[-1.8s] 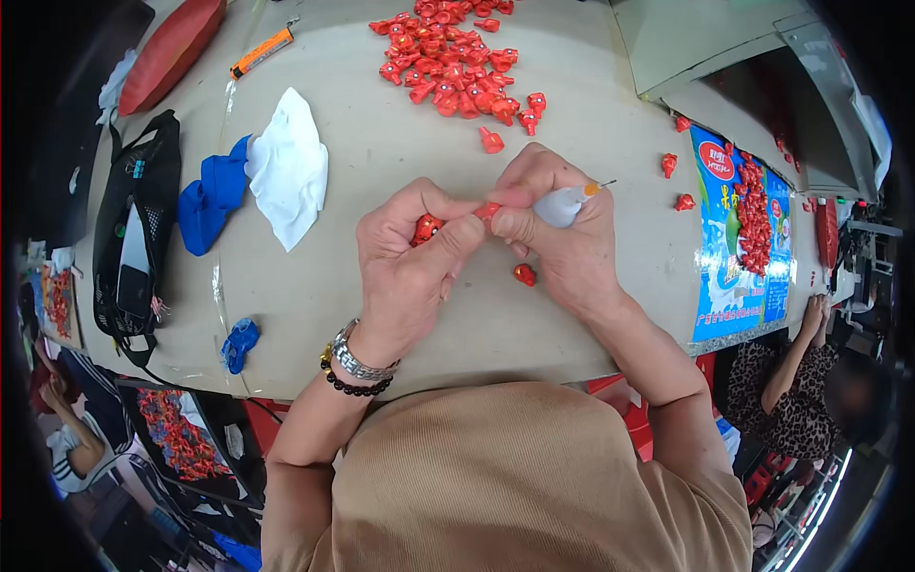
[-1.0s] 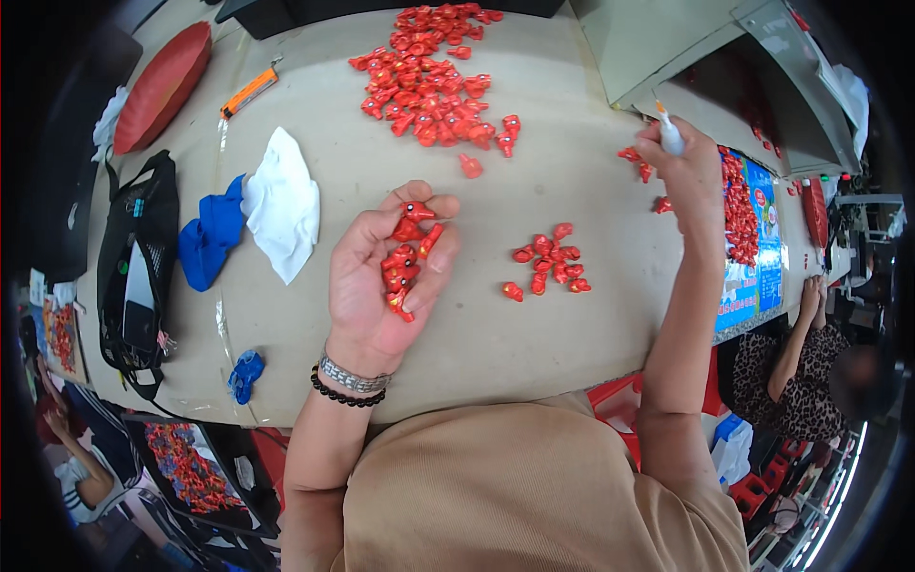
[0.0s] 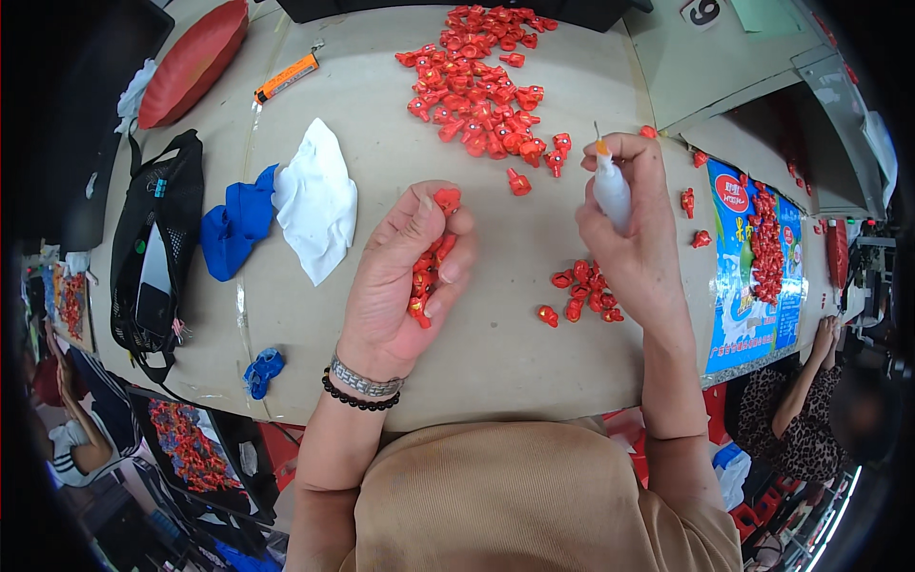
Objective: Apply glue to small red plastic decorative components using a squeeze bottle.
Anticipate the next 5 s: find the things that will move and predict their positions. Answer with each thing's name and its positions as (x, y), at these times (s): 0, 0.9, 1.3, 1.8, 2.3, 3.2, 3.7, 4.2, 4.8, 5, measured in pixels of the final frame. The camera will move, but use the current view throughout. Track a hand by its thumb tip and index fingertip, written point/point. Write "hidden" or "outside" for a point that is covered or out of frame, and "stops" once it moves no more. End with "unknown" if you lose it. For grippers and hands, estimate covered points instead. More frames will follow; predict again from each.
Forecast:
white squeeze glue bottle: (612, 190) (560, 214) (558, 209) (557, 209) (557, 208) (561, 210) (561, 208) (559, 212) (563, 210) (567, 208)
left hand: (421, 196)/(453, 192) (403, 185)/(455, 216) (410, 188)/(457, 219) (413, 187)/(461, 223) (413, 188)/(458, 213) (418, 192)/(449, 202) (413, 194)/(450, 196) (422, 194)/(436, 180) (424, 201)/(434, 181) (416, 199)/(441, 185)
right hand: (592, 203)/(592, 158) (588, 225)/(574, 203) (584, 221)/(571, 198) (581, 222)/(567, 196) (582, 219)/(567, 195) (557, 229)/(574, 202) (555, 226)/(575, 201) (553, 228)/(575, 204) (569, 227)/(580, 201) (560, 225)/(581, 199)

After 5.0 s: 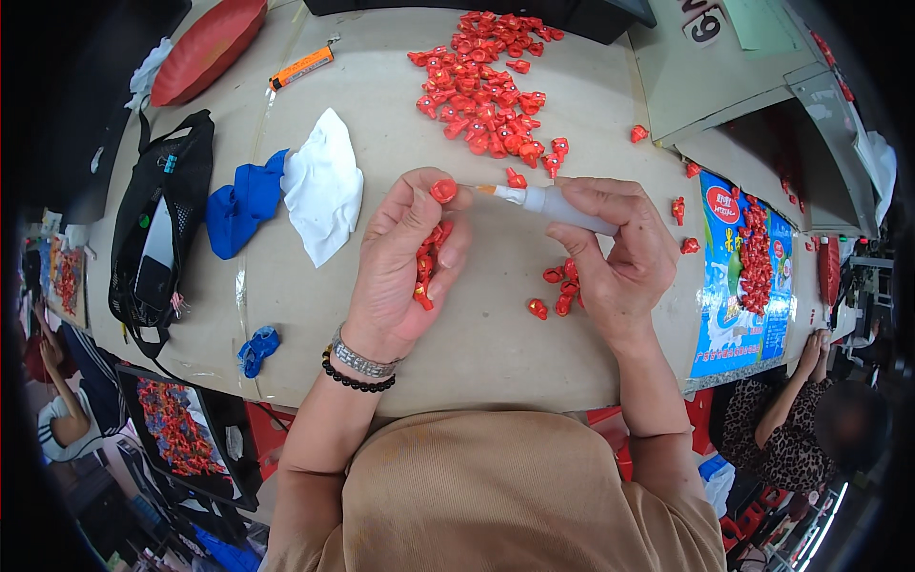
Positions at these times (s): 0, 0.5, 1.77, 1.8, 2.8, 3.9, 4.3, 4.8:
white squeeze glue bottle: (562, 206) (560, 208) (688, 207) (684, 214) (585, 218) (575, 243) (573, 245) (585, 247)
handful of red plastic parts: (427, 262) (429, 261) (428, 261) (432, 260) (453, 281) (449, 319) (450, 315) (439, 266)
red plastic cup-shaped part: (443, 190) (443, 194) (452, 197) (456, 195) (488, 217) (503, 242) (502, 234) (499, 232)
red plastic part with gold detail: hidden hidden hidden hidden (516, 211) (513, 239) stops
left hand: (422, 189)/(445, 178) (416, 185)/(448, 188) (423, 184)/(458, 191) (423, 184)/(458, 191) (462, 202)/(481, 216) (498, 236)/(487, 243) (498, 232)/(489, 237) (505, 250)/(484, 229)
right hand: (554, 222)/(575, 198) (560, 223)/(572, 199) (649, 215)/(666, 185) (640, 227)/(656, 196) (536, 213)/(533, 195) (518, 240)/(533, 230) (522, 236)/(525, 224) (517, 242)/(530, 221)

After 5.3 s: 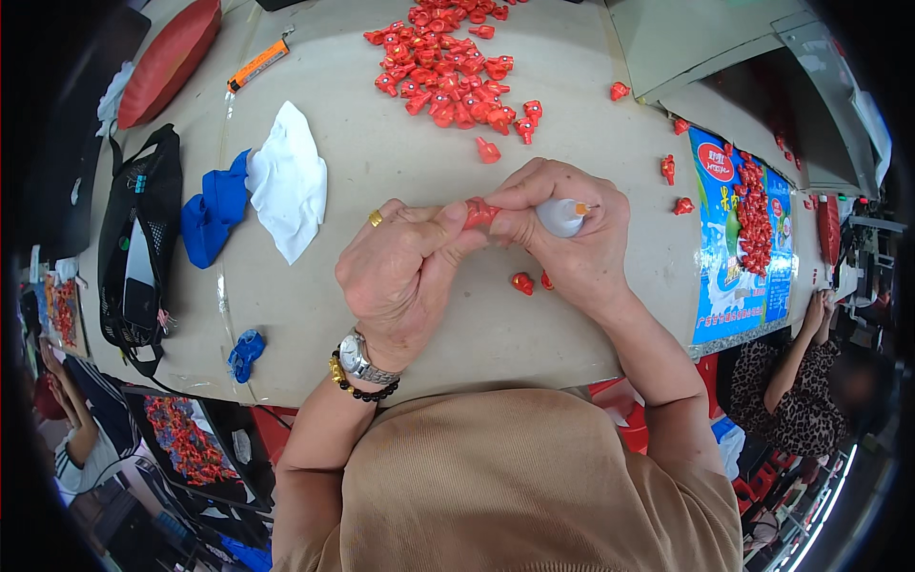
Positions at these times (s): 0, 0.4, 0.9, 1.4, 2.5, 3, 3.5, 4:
white squeeze glue bottle: (560, 216) (646, 144) (701, 188) (579, 141) (549, 188) (545, 190) (542, 193) (552, 187)
handful of red plastic parts: (406, 269) (406, 283) (414, 269) (421, 257) (427, 262) (426, 264) (422, 263) (416, 260)
red plastic cup-shaped part: (472, 213) (543, 132) (648, 177) hidden hidden (653, 181) stops
red plastic part with gold detail: (488, 214) (574, 137) (659, 187) hidden hidden hidden (661, 189) (661, 189)
red plastic cup-shaped part: hidden hidden (444, 216) (437, 193) (432, 194) (428, 199) (423, 199) (425, 187)
left hand: (481, 227)/(458, 219) (431, 204)/(409, 154) (417, 189)/(469, 165) (400, 180)/(447, 166) (387, 167)/(439, 203) (380, 167)/(432, 213) (377, 167)/(429, 213) (389, 173)/(433, 184)
right hand: (484, 221)/(495, 205) (581, 141)/(584, 137) (672, 186)/(678, 185) (564, 155)/(570, 106) (558, 204)/(557, 177) (559, 201)/(552, 178) (557, 205)/(546, 181) (561, 203)/(561, 175)

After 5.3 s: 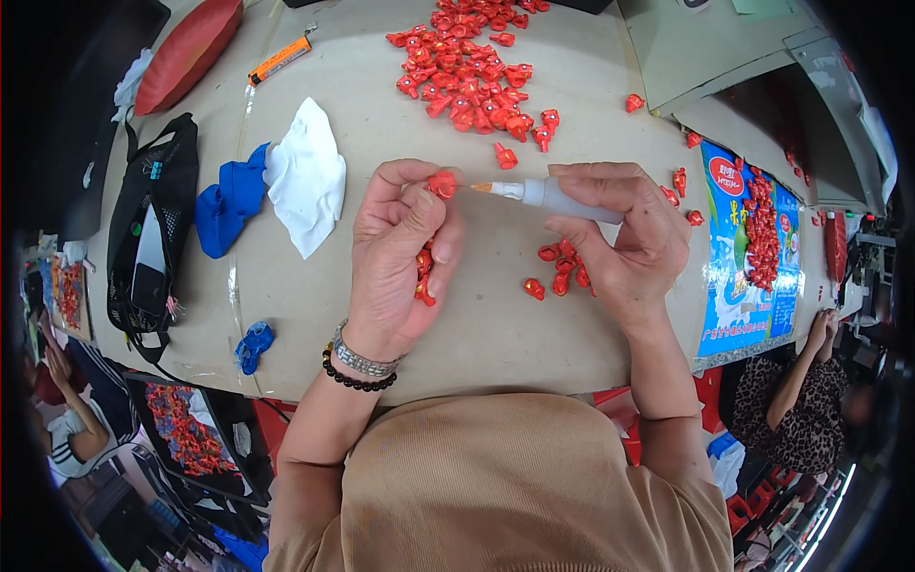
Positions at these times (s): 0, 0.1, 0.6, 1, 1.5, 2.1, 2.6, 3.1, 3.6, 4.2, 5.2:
white squeeze glue bottle: (563, 196) (562, 195) (557, 199) (561, 194) (562, 195) (554, 202) (546, 210) (620, 151) (651, 185) (598, 211) (582, 212)
handful of red plastic parts: (425, 270) (423, 271) (420, 273) (425, 275) (424, 270) (437, 268) (433, 270) (427, 279) (418, 262) (424, 262) (458, 281)
red plastic cup-shaped part: (442, 183) (440, 185) (436, 183) (445, 191) (442, 187) (437, 211) (427, 214) (423, 213) (431, 189) (438, 179) (485, 214)
red plastic part with gold detail: hidden hidden hidden hidden hidden hidden hidden hidden hidden (559, 214) (512, 209)
left hand: (424, 185)/(432, 169) (423, 189)/(428, 171) (418, 191)/(424, 171) (426, 198)/(435, 176) (417, 187)/(440, 174) (402, 169)/(449, 212) (385, 165)/(437, 220) (380, 165)/(432, 223) (381, 167)/(431, 192) (394, 176)/(439, 169) (452, 189)/(484, 227)
right hand: (567, 213)/(572, 185) (563, 212)/(572, 185) (558, 217)/(568, 185) (558, 212)/(569, 182) (559, 213)/(569, 183) (548, 222)/(563, 189) (543, 228)/(553, 201) (597, 169)/(612, 114) (605, 200)/(616, 170) (566, 219)/(572, 208) (509, 225)/(526, 201)

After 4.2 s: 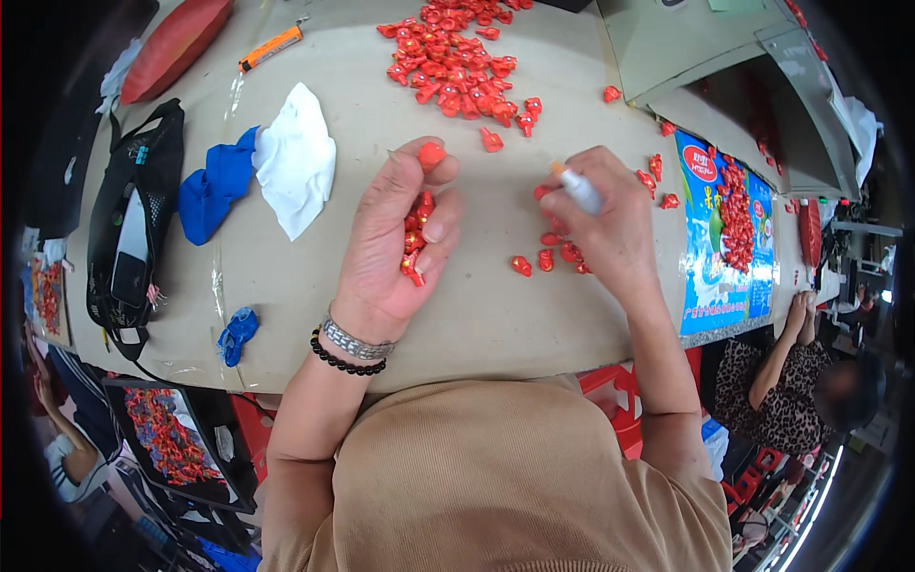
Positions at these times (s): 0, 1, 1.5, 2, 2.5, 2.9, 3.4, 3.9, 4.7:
white squeeze glue bottle: (580, 190) (568, 187) (561, 192) (563, 194) (550, 195) (557, 184) (554, 196) (555, 206) (584, 184)
handful of red plastic parts: (416, 236) (450, 255) (451, 255) (450, 265) (448, 276) (447, 284) hidden hidden hidden
red plastic cup-shaped part: (430, 154) (475, 189) (476, 191) (474, 193) (473, 196) (477, 194) (476, 196) (479, 203) (521, 178)
red plastic part with gold detail: (543, 193) (501, 185) (494, 187) (491, 185) (486, 195) (491, 191) (488, 192) (488, 199) (531, 180)
left hand: (388, 150)/(431, 146) (443, 165)/(473, 202) (446, 167)/(470, 205) unknown
right hand: (550, 198)/(555, 188) (497, 201)/(514, 176) (495, 203)/(509, 182) (499, 201)/(513, 176) (487, 211)/(501, 187) (494, 203)/(507, 187) (490, 207)/(509, 188) (496, 212)/(512, 197) (532, 190)/(545, 182)

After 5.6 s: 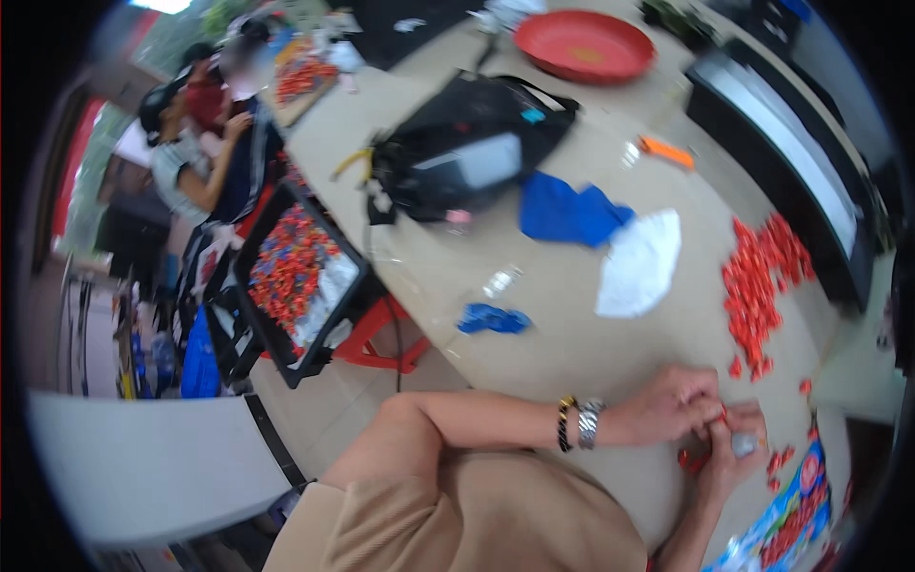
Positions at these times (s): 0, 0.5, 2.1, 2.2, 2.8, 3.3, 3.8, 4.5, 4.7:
white squeeze glue bottle: (743, 445) (734, 436) (776, 396) (772, 400) (757, 416) (745, 412) stops
red plastic cup-shaped part: (721, 412) (707, 396) hidden hidden hidden hidden hidden hidden hidden
red plastic part with gold detail: (725, 418) (712, 405) hidden hidden hidden hidden hidden hidden hidden
left hand: (715, 404)/(702, 413) (710, 395)/(698, 404) (712, 349)/(730, 360) (712, 348)/(728, 360) (701, 337)/(711, 359) (700, 337)/(709, 366) (704, 341)/(706, 375) stops
right hand: (716, 415)/(727, 422) (701, 411)/(715, 412) (762, 398)/(786, 380) (759, 398)/(784, 381) (746, 422)/(766, 414) (734, 420)/(753, 409) (733, 418)/(752, 409) unknown

